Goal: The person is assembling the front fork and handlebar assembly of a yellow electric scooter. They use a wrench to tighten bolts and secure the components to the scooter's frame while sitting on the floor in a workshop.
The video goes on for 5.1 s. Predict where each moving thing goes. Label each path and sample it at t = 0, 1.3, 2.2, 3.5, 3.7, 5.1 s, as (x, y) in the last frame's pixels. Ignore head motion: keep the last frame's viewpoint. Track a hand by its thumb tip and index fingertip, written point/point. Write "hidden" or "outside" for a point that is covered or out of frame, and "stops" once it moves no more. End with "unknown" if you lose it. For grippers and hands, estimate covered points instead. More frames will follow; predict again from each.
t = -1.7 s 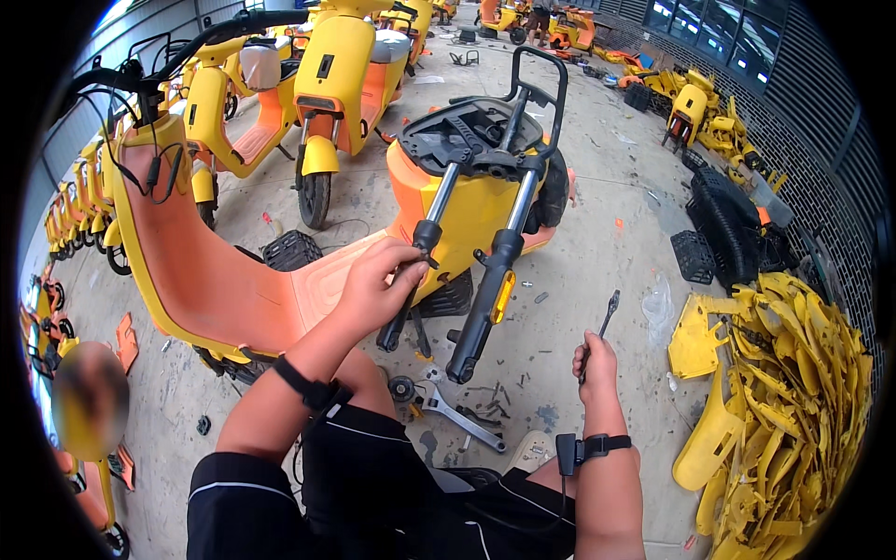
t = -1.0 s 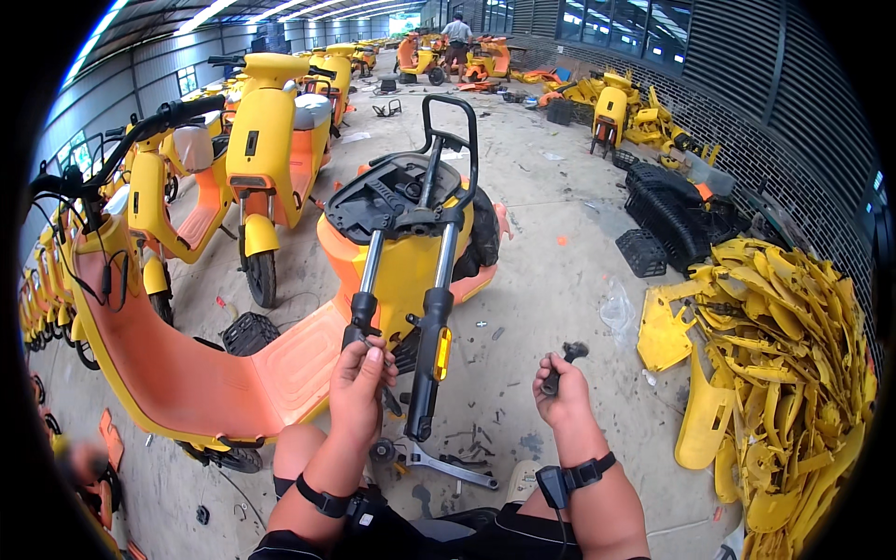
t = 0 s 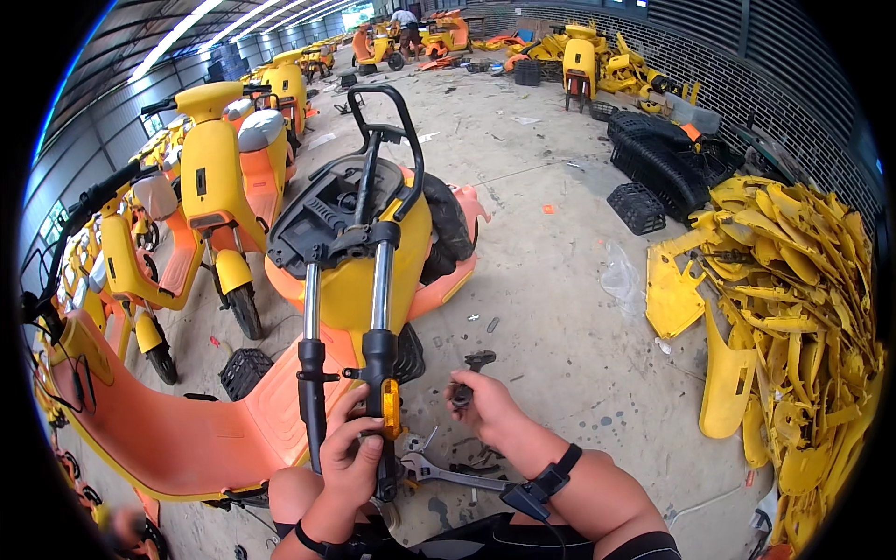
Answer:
black and silver front fork assembly: (350, 244) (371, 249) (379, 246) (376, 241) (368, 243) (364, 236)
black adjustable wrench: (469, 382) (426, 415) (435, 407) (435, 393) (431, 391) (436, 382)
left hand: (381, 438)/(381, 423) (398, 429)/(397, 419) (412, 434)/(412, 424) (434, 437)/(434, 426) (432, 446)/(433, 435) (281, 394)/(303, 380)
right hand: (454, 374)/(449, 382) (401, 430)/(387, 408) (406, 419)/(398, 415) (415, 406)/(405, 404) (416, 406)/(407, 409) (412, 397)/(406, 400)

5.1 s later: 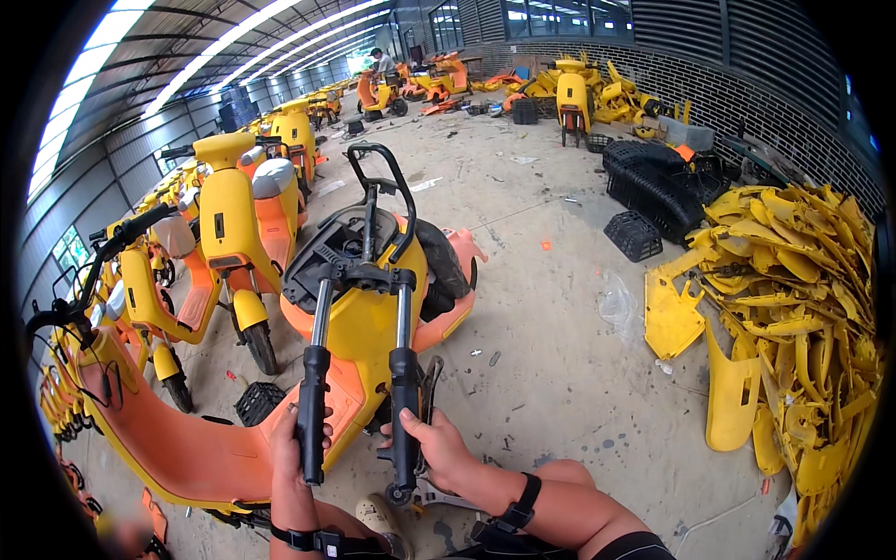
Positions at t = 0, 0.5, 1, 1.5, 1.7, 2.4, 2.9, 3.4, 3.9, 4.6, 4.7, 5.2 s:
black adjustable wrench: (427, 400) (441, 372) (447, 367) (455, 384) (448, 385) (459, 381) (463, 377) (465, 374) (523, 399) (489, 397) (482, 397) (484, 391)
left hand: (294, 409)/(314, 399) (311, 398)/(328, 389) (323, 400)/(341, 393) (330, 405)/(348, 403) (335, 409)/(354, 407) (337, 399)/(350, 400) (349, 400)/(362, 399) (357, 397)/(369, 397) (331, 408)/(339, 405) (325, 410)/(328, 402) stops
right hand: (405, 412)/(402, 416) (424, 389)/(416, 390) (420, 392)/(423, 384) (416, 419)/(431, 396) (410, 426)/(423, 406) (434, 404)/(438, 396) (441, 400)/(447, 393) (448, 396)/(451, 395) (505, 402)/(503, 396) (476, 404)/(473, 400) stops

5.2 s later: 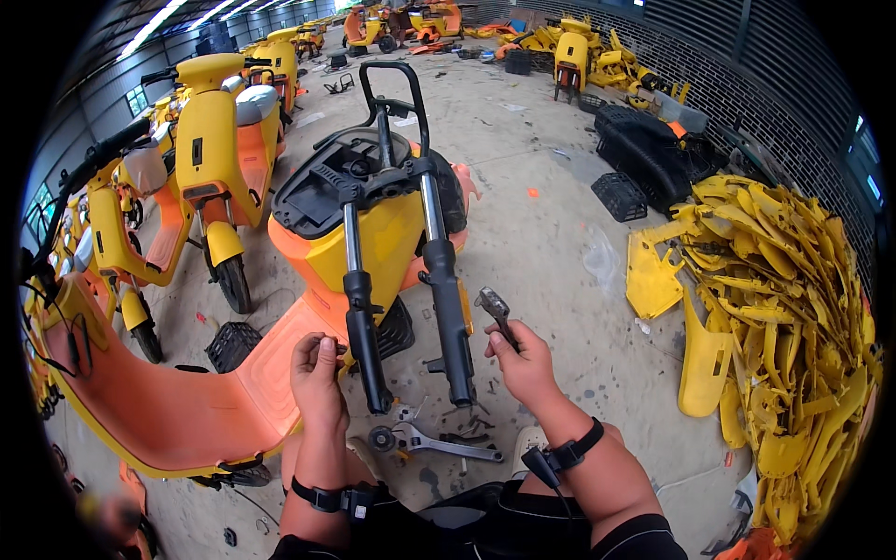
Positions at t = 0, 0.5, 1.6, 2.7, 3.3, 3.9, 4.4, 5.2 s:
black adjustable wrench: (505, 326) (506, 320) (501, 333) (490, 317) (489, 313) (475, 320) stops
left hand: (327, 341)/(325, 333) (336, 327)/(331, 315) (354, 324)/(380, 333) (387, 342)/(385, 337) (378, 338)/(383, 336) (392, 354)/(381, 346) (386, 356)/(387, 341) (389, 356)/(390, 343)
right hand: (495, 335)/(488, 331) (491, 329)/(485, 330) (467, 351)/(474, 348) (461, 334)/(450, 337) (457, 336)/(458, 333) (443, 345)/(454, 343) (469, 338)/(434, 333) (467, 338)/(440, 330)

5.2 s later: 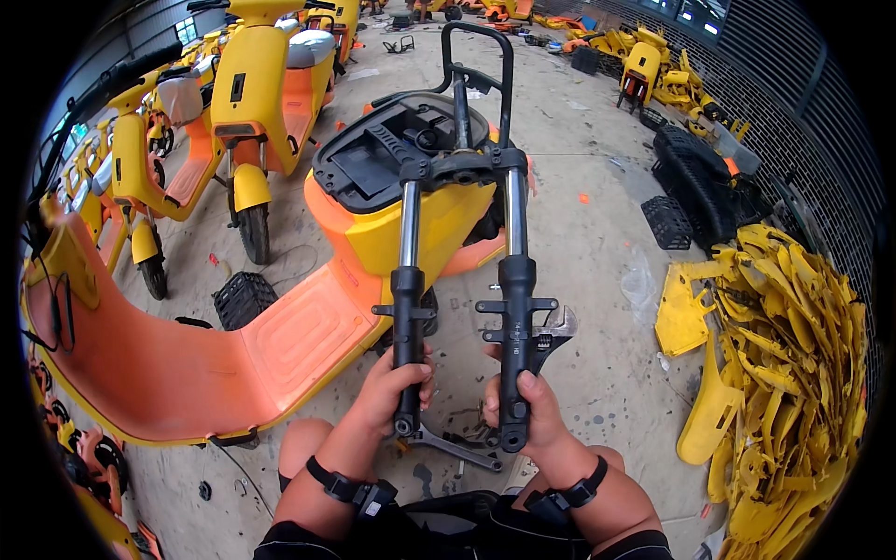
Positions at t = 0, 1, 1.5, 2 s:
left hand: (426, 369)/(428, 351) (425, 368)/(419, 353) (417, 377)/(411, 360) (413, 375)/(408, 357)
right hand: (525, 373)/(489, 350) (520, 371)/(507, 368) (521, 381)/(501, 384) (524, 380)/(498, 389)

